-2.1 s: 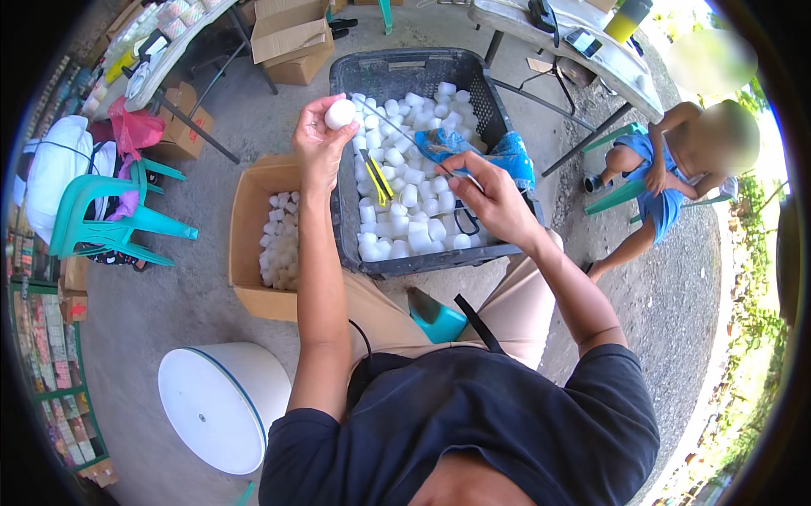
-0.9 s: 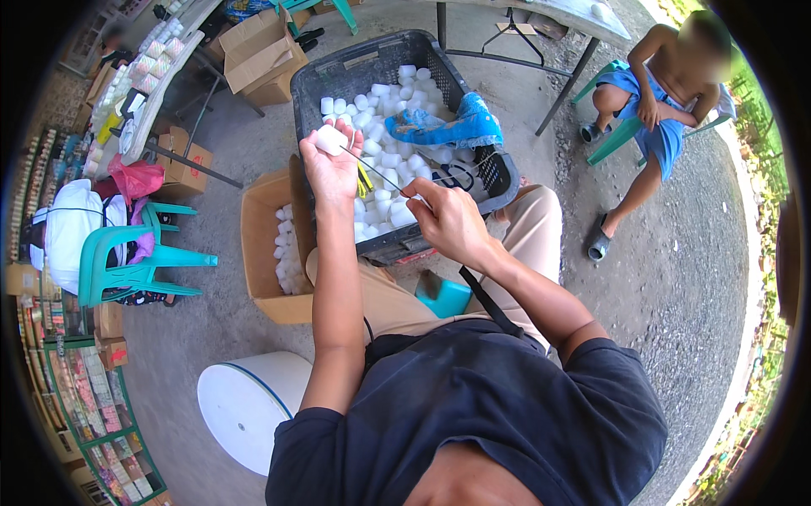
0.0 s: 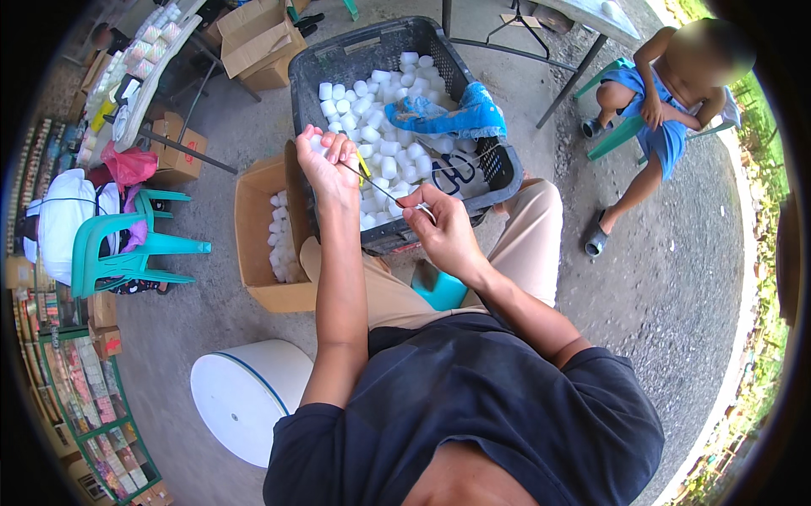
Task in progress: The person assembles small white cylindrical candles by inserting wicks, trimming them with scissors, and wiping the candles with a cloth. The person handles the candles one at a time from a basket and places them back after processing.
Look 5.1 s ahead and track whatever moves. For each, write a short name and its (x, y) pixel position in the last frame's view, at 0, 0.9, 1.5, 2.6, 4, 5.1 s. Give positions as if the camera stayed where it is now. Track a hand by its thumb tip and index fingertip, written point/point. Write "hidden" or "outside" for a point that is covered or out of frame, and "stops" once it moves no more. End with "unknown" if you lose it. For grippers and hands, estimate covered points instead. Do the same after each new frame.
white cylindrical candle: (319, 144) (324, 145) (329, 132) (325, 131) (327, 144) (360, 175)
long metal wick needle: (376, 186) (377, 177) (376, 168) (384, 175) hidden hidden
white wick string: (426, 210) (434, 207) (424, 203) (422, 195) (402, 170) (388, 179)
left hand: (309, 124)/(315, 133) (293, 126)/(309, 119) (313, 118)/(346, 125) (334, 120)/(358, 127) (359, 134)/(315, 118) (385, 184)/(357, 153)
right hand: (406, 211)/(405, 212) (413, 207)/(413, 205) (410, 199)/(413, 195) (411, 192)/(414, 192) (406, 178)/(407, 164) (402, 178)/(401, 168)

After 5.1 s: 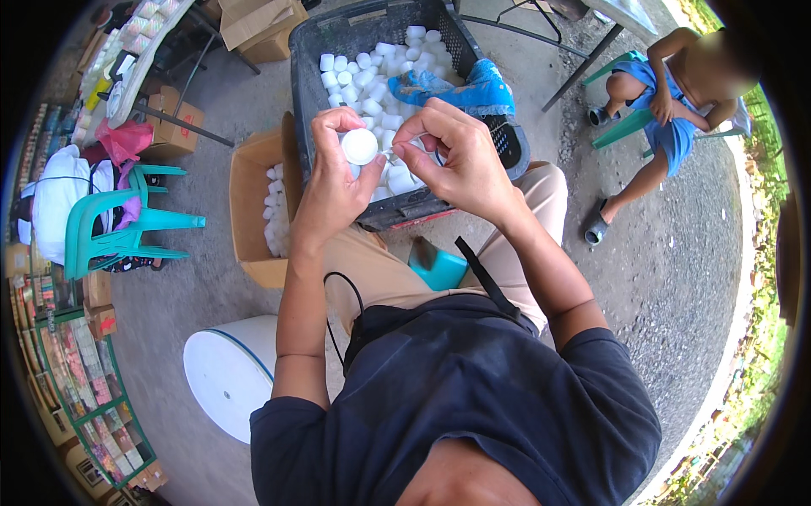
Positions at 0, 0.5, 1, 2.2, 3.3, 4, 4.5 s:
white cylindrical candle: (360, 147) (359, 152) (357, 159) (365, 175) (350, 157) (357, 157) (366, 155)
left hand: (386, 157)/(358, 123) (392, 167)/(347, 123) (384, 176)/(345, 132) (397, 194)/(364, 154) (372, 179)/(331, 136) (368, 172)/(342, 132) (375, 170)/(347, 130)
right hand: (406, 151)/(405, 141) (407, 152)/(408, 144) (399, 157)/(403, 154) (400, 166)/(397, 150) (404, 172)/(398, 160) (398, 166)/(402, 160) (405, 165)/(410, 158)

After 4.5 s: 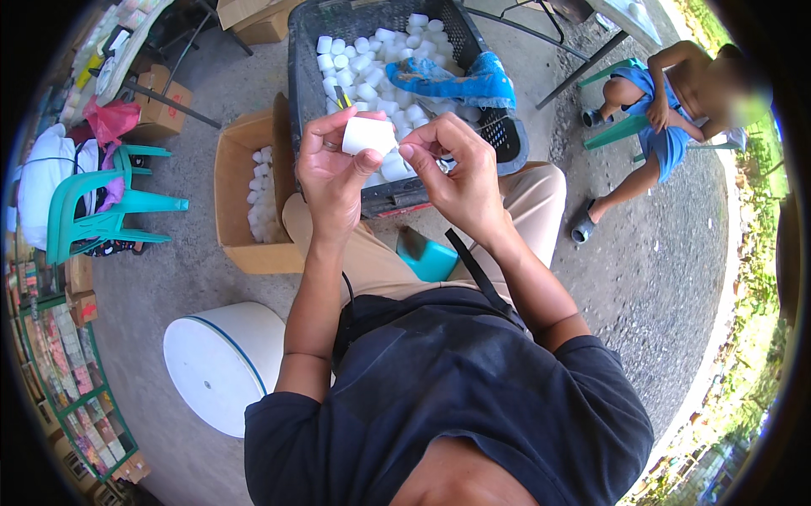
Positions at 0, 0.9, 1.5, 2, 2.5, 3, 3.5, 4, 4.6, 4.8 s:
white cylindrical candle: (369, 137) (388, 153) (394, 161) (387, 169) (370, 154) (368, 156) (384, 168) (384, 174) (303, 138) (355, 151)
white wick string: (403, 147) (432, 157) (395, 138) (394, 138) (389, 126) (397, 128) (386, 129) (361, 132) (365, 169) (387, 210)
blue-handled scissors: hidden hidden (425, 149) (425, 149) (425, 149) (425, 149) (425, 149) (425, 149) (425, 149) (441, 144)
left hand: (377, 153)/(350, 110) (416, 177)/(373, 128) (404, 175)/(381, 131) (390, 136)/(397, 139) (388, 131)/(385, 127) (395, 134)/(385, 135) (381, 133)/(381, 132) (358, 129)/(372, 119) (274, 139)/(305, 109) (335, 150)/(355, 120)
right hand: (408, 150)/(413, 143) (417, 154)/(418, 151) (420, 113)/(406, 108) (413, 141)/(413, 136) (411, 132)/(416, 124) (408, 135)/(410, 129) (396, 143)/(402, 134) (385, 142)/(392, 131) (412, 117)/(406, 108) (439, 127)/(436, 109)

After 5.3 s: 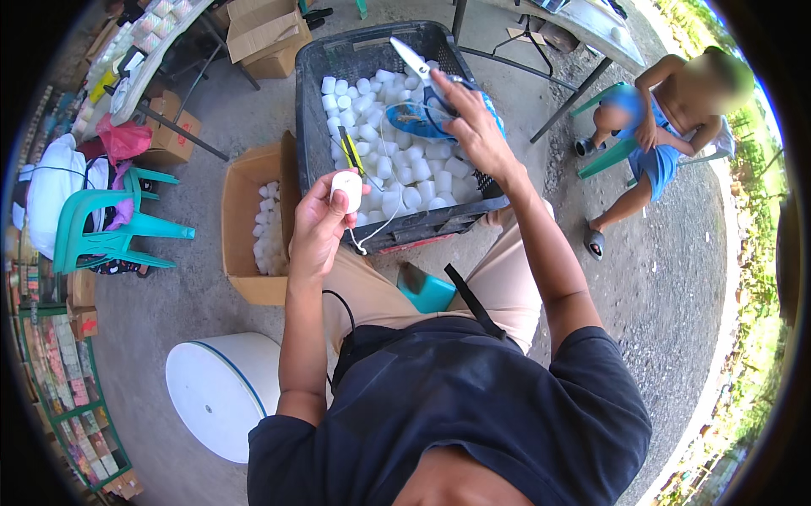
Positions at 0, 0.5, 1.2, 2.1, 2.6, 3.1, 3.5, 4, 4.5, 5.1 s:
white cylindrical candle: (346, 191) (371, 178) (378, 186) (379, 191) (291, 155) (299, 175) hidden hidden hidden hidden
white wick string: (361, 245) hidden hidden hidden (359, 170) (322, 192) (325, 192) (290, 163) (417, 110) (434, 117)
blue-handled scissors: (433, 87) (474, 108) (552, 155) (514, 168) (384, 235) (373, 213) (435, 169) stops
blue cloth: (424, 118) (424, 118) (424, 118) (424, 118) (424, 118) (424, 118) (424, 118) (424, 118) (424, 118) (468, 117)
left hand: (340, 191)/(354, 171) (375, 182)/(375, 163) (385, 198)/(384, 168) (387, 209)/(383, 171) (280, 167)/(296, 132) (281, 187)/(306, 164) (248, 241)/(254, 234) (277, 159)/(275, 141) (380, 143)/(384, 143) (385, 169)/(366, 166)
right hand: (453, 114)/(449, 70) (444, 117)/(434, 75) (454, 186)/(459, 131) (441, 210)/(438, 138) (373, 236)/(358, 239) (358, 203)/(358, 217) (425, 163)/(430, 148) (297, 149)/(294, 136) (461, 24)/(462, 28) (415, 109)/(426, 108)

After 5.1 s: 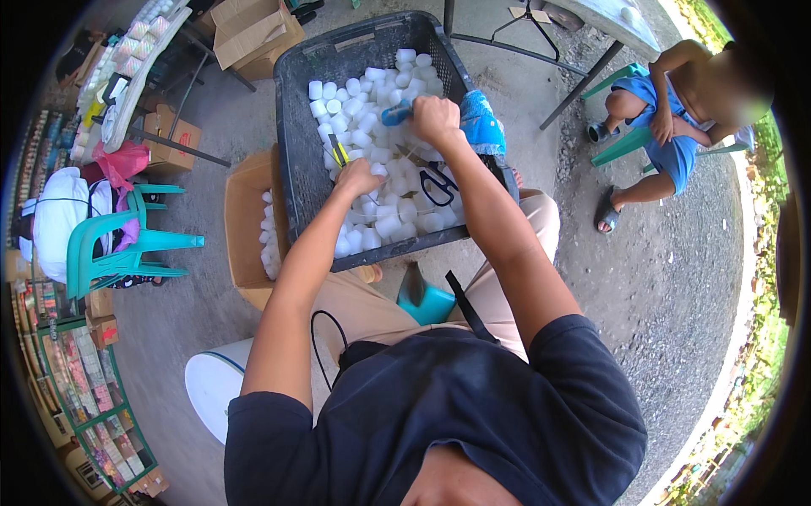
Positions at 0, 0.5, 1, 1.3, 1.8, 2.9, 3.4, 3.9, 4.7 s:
white cylindrical candle: hidden hidden hidden (376, 122) (369, 103) (288, 120) (264, 188) (281, 178) (308, 193)
blue cloth: (461, 120) (424, 110) (439, 103) (425, 112) (436, 115) (414, 127) (428, 146) stops
yellow utility knife: (338, 152) (338, 152) (338, 152) (338, 152) (338, 152) (338, 152) (339, 170) (331, 147) (362, 261)
left hand: (381, 176)/(362, 173) (363, 110)/(370, 103) (350, 102)/(361, 94) (366, 113)/(377, 110) (367, 103)/(368, 97) (266, 114)/(284, 110) (231, 190)/(257, 172) (273, 187)/(273, 173) (331, 209)/(295, 175)
right hand: (406, 111)/(418, 109) (378, 109)/(374, 95) (380, 94)/(373, 90) (384, 87)/(387, 99) (375, 94)/(382, 89) (372, 136)/(364, 115) (334, 150)/(346, 145) (357, 101)/(346, 116) (371, 237)/(364, 200)

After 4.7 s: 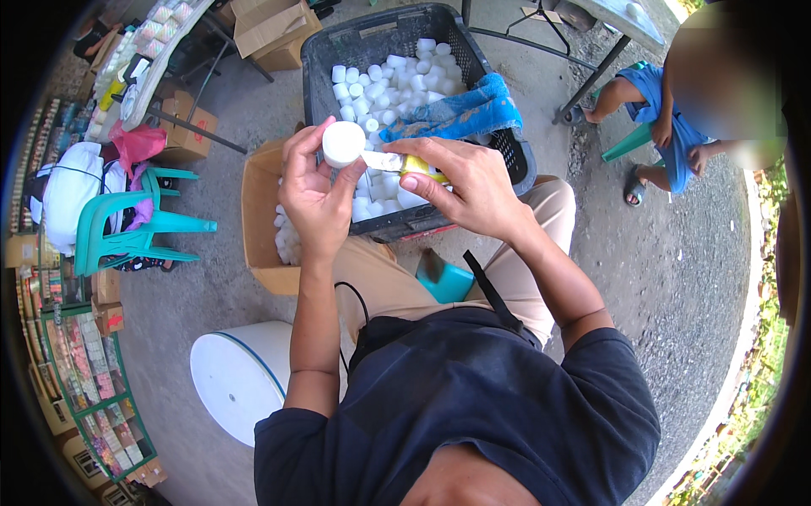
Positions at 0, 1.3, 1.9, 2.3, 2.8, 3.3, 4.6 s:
white cylindrical candle: (342, 143) (359, 159) (364, 163) (364, 166) (363, 173) (372, 190) (361, 161)
yellow utility knife: (412, 166) (411, 151) (430, 150) (429, 153) (430, 158) (437, 158) (380, 125)
left hand: (364, 160)/(331, 125) (365, 178)/(351, 140) (346, 173)/(358, 147) (341, 173)/(361, 152) (339, 160)/(362, 164) (346, 152)/(369, 171) (385, 183)/(349, 139)
right hand: (404, 183)/(398, 149) (418, 169)/(413, 145) (427, 172)/(420, 149) (425, 176)/(420, 153) (426, 180)/(418, 157) (428, 181)/(421, 159) (408, 143)/(402, 139)

